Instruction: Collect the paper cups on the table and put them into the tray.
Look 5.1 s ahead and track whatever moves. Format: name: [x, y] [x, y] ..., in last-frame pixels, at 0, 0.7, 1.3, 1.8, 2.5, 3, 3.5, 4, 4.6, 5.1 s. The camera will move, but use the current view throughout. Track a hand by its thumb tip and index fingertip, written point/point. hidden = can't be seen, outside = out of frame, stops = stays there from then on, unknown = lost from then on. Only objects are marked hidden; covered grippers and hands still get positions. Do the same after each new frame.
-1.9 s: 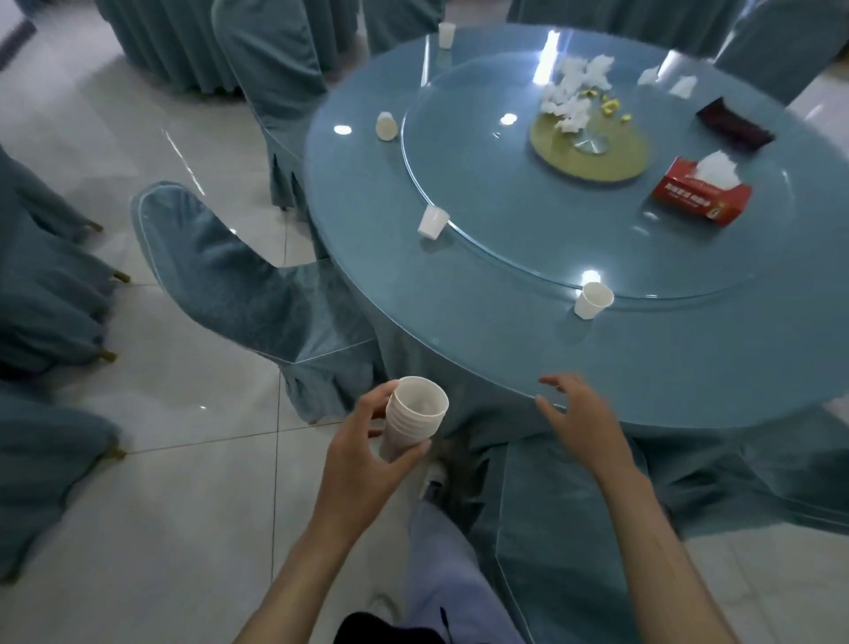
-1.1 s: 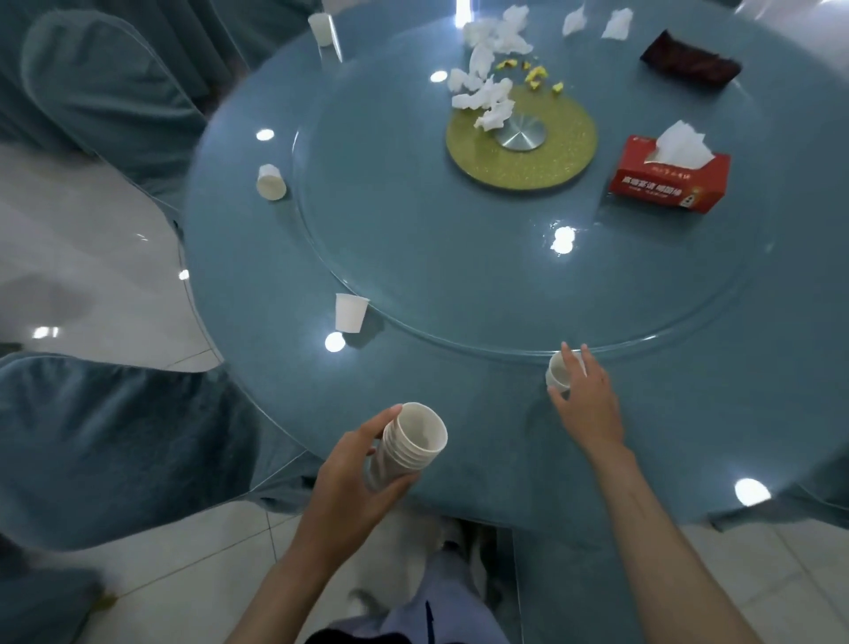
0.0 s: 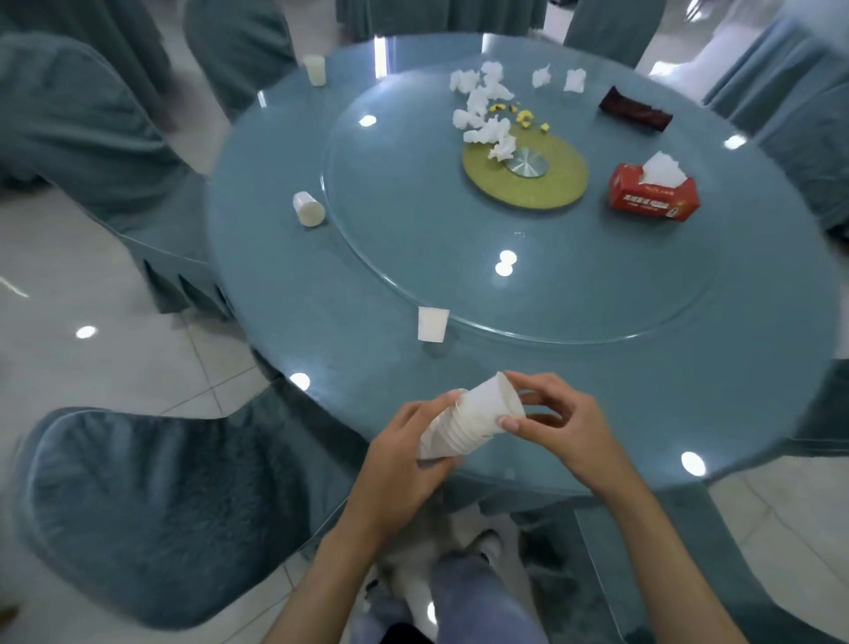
stack of white paper cups: [458, 425] [423, 356] [361, 318] [302, 357] [197, 441] [76, 391] [4, 303] [35, 228] [87, 135] [192, 108]
white paper cup: [432, 324] [432, 324] [429, 317] [364, 321] [230, 421] hidden hidden hidden hidden hidden
left hand: [460, 456]/[457, 392] [430, 387]/[420, 325] [371, 348]/[351, 293] [308, 391]/[293, 321] [199, 484]/[201, 400] [79, 433]/[76, 348] [6, 339]/[22, 272] [33, 256]/[44, 199] [77, 158]/[94, 114] [185, 127]/[199, 89]
right hand: [505, 423]/[505, 379] [432, 345]/[437, 332] [416, 313]/[442, 296] [355, 327]/[372, 301] [199, 429]/[241, 402] [64, 375]/[123, 372] outside/[52, 290] [24, 212]/[75, 221] [130, 160]/[165, 163] [288, 210]/[314, 201]

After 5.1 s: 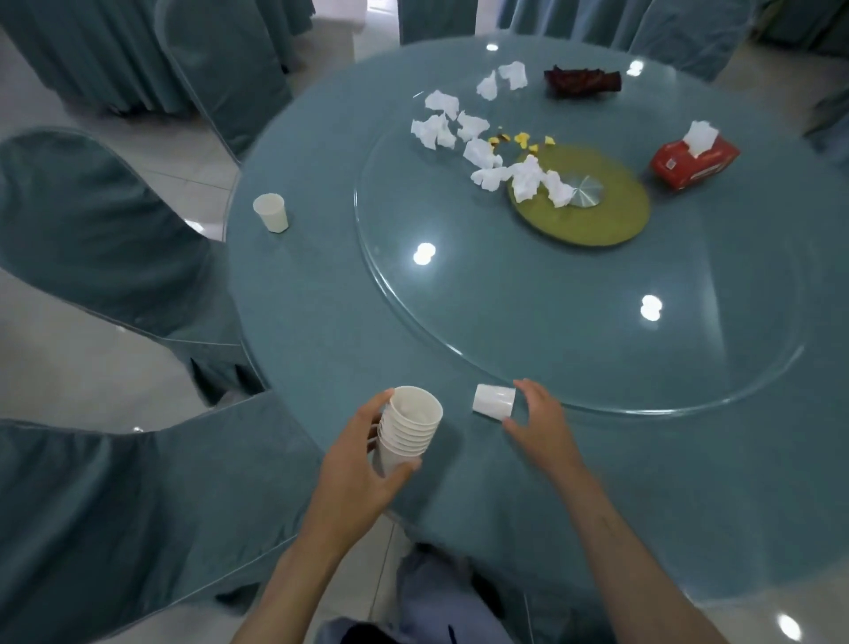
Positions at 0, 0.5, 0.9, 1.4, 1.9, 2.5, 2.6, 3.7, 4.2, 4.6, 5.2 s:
stack of white paper cups: [407, 428] [394, 376] [330, 386] [296, 456] outside outside outside outside [17, 258] [15, 241] [4, 149]
white paper cup: [494, 401] [489, 375] [383, 362] [330, 442] hidden hidden hidden hidden hidden hidden hidden
left hand: [416, 461]/[396, 395] [392, 410]/[388, 344] [324, 419]/[326, 349] [289, 497]/[294, 418] outside outside outside outside [10, 284]/[17, 223] [3, 269]/[17, 209] [2, 179]/[1, 117]
right hand: [509, 425]/[518, 391] [483, 394]/[501, 366] [385, 369]/[402, 342] [285, 457]/[338, 400] outside outside outside [1, 369]/[25, 362] [86, 364]/[106, 361] [93, 325]/[115, 325] [103, 218]/[122, 219]

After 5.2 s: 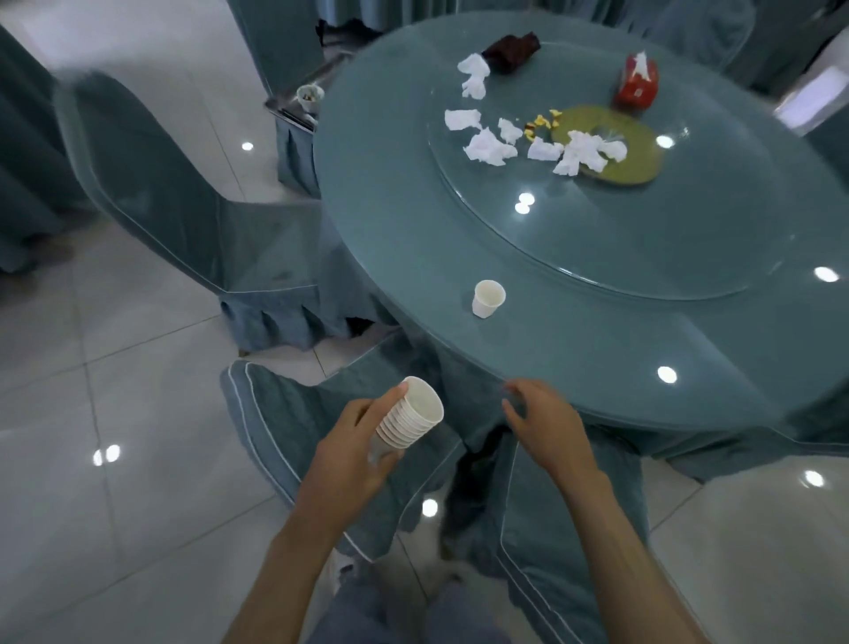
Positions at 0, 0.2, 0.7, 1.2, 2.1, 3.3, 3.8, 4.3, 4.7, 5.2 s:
stack of white paper cups: [406, 417] [388, 392] [343, 353] [252, 303] [93, 173] outside outside outside outside outside
white paper cup: [487, 299] [487, 299] [483, 298] [398, 297] [98, 139] hidden hidden hidden hidden hidden
left hand: [403, 454]/[401, 383] [384, 428]/[377, 358] [341, 383]/[339, 317] [246, 332]/[239, 275] [80, 192]/[77, 138] [48, 9]/outside outside outside outside outside
right hand: [505, 403]/[506, 391] [491, 367]/[493, 345] [479, 318]/[483, 283] [385, 303]/[402, 280] [85, 144]/[103, 114] outside outside outside outside outside

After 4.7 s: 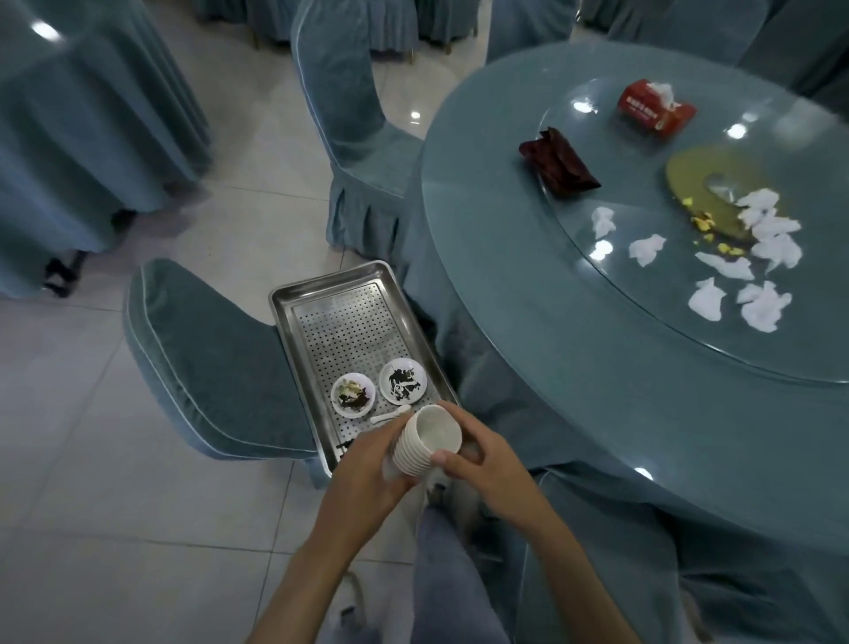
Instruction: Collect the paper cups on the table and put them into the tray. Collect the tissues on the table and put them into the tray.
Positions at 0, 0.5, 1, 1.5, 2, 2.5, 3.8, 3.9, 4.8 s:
stack of white paper cups: [424, 440] [431, 344] [356, 344] [324, 357] [328, 365] hidden [339, 351] stops
left hand: [433, 468]/[424, 413] [445, 357]/[435, 315] [372, 348]/[355, 317] [341, 359]/[324, 337] [347, 372]/[322, 341] [377, 321]/[364, 309] [580, 287]/[583, 274] [576, 292]/[586, 276] [606, 275]/[603, 257]
right hand: [430, 453]/[438, 407] [426, 349]/[433, 318] [410, 363]/[406, 349] [384, 384]/[382, 368] [380, 375]/[378, 359] [414, 326]/[413, 311] [637, 300]/[646, 287] [640, 304]/[654, 285] [658, 261]/[658, 240]

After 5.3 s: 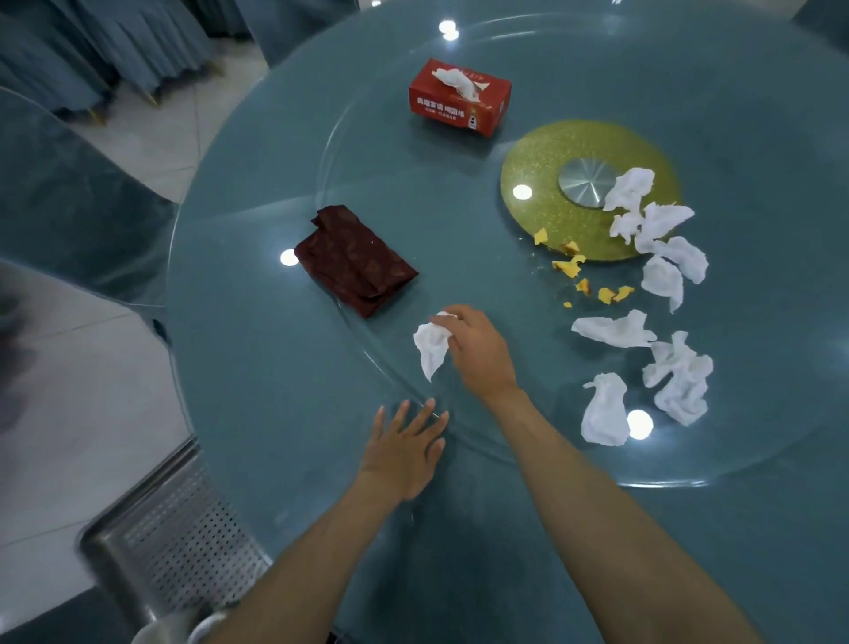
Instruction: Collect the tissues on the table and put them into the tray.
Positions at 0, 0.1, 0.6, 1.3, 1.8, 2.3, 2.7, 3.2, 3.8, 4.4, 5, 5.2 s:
crumpled white tissue: [446, 319] [426, 328] [569, 370] [661, 371] [647, 311] [585, 317] [595, 272] [603, 275] [543, 272] [573, 234] [571, 249] [565, 250]
crumpled white tissue: [605, 410] [605, 410] [581, 377] hidden hidden hidden hidden hidden hidden hidden hidden hidden
crumpled white tissue: [679, 378] [679, 378] [679, 378] [683, 360] hidden hidden hidden hidden hidden hidden hidden hidden
yellow food scraps: [578, 272] [578, 272] [578, 272] [578, 272] [578, 272] [578, 272] [578, 272] [578, 272] [568, 254] [550, 272] stops
left hand: [436, 436]/[442, 406] [441, 436]/[445, 406] [440, 440]/[435, 434] [487, 403]/[492, 384] [509, 353]/[513, 324] [480, 291]/[476, 285] [483, 297]/[466, 270] [483, 301]/[463, 268] stops
right hand: [454, 344]/[437, 324] [435, 359]/[418, 343] [580, 383]/[579, 363] [671, 391]/[674, 370] [652, 348]/[653, 316] [612, 356]/[598, 331] [589, 300]/[596, 285] [596, 301]/[596, 283] [562, 315]/[550, 286] [567, 255]/[572, 240] [566, 261]/[563, 239] [558, 265]/[561, 242]

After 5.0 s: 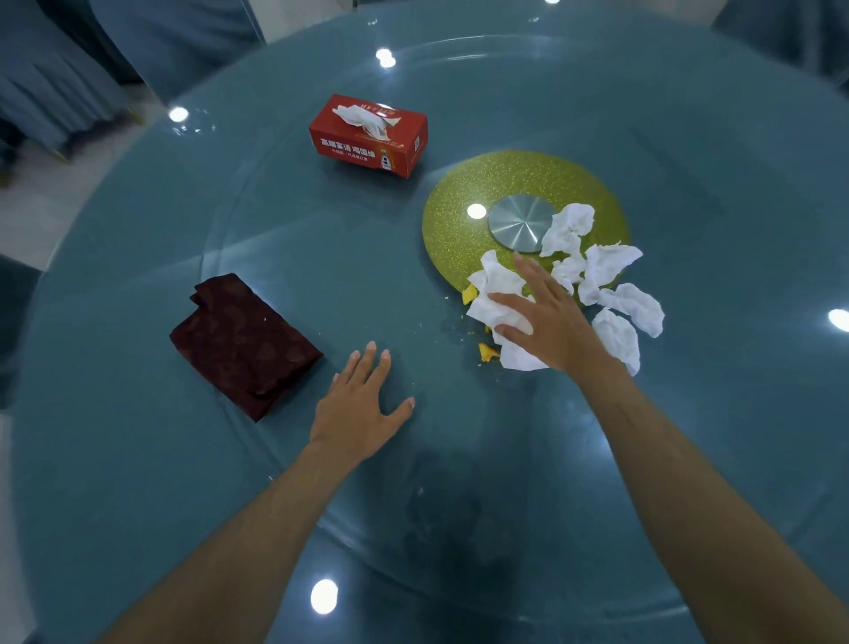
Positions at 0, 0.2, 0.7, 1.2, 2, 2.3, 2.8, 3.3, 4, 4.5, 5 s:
crumpled white tissue: [507, 308] [501, 308] [512, 316] [492, 340] [469, 286] [531, 287] [535, 331] [528, 339] [466, 338] [541, 348] [535, 351]
yellow food scraps: [486, 345] [486, 345] [482, 351] [469, 295] hidden hidden hidden hidden hidden hidden hidden
right hand: [501, 327]/[495, 299] [493, 333]/[494, 302] [497, 325]/[493, 316] [474, 350]/[474, 343] [463, 320]/[455, 300] [520, 300]/[513, 284] [532, 366]/[523, 335] [524, 357]/[510, 336] [459, 361]/[449, 351] [535, 370]/[521, 345] [530, 368]/[526, 355]

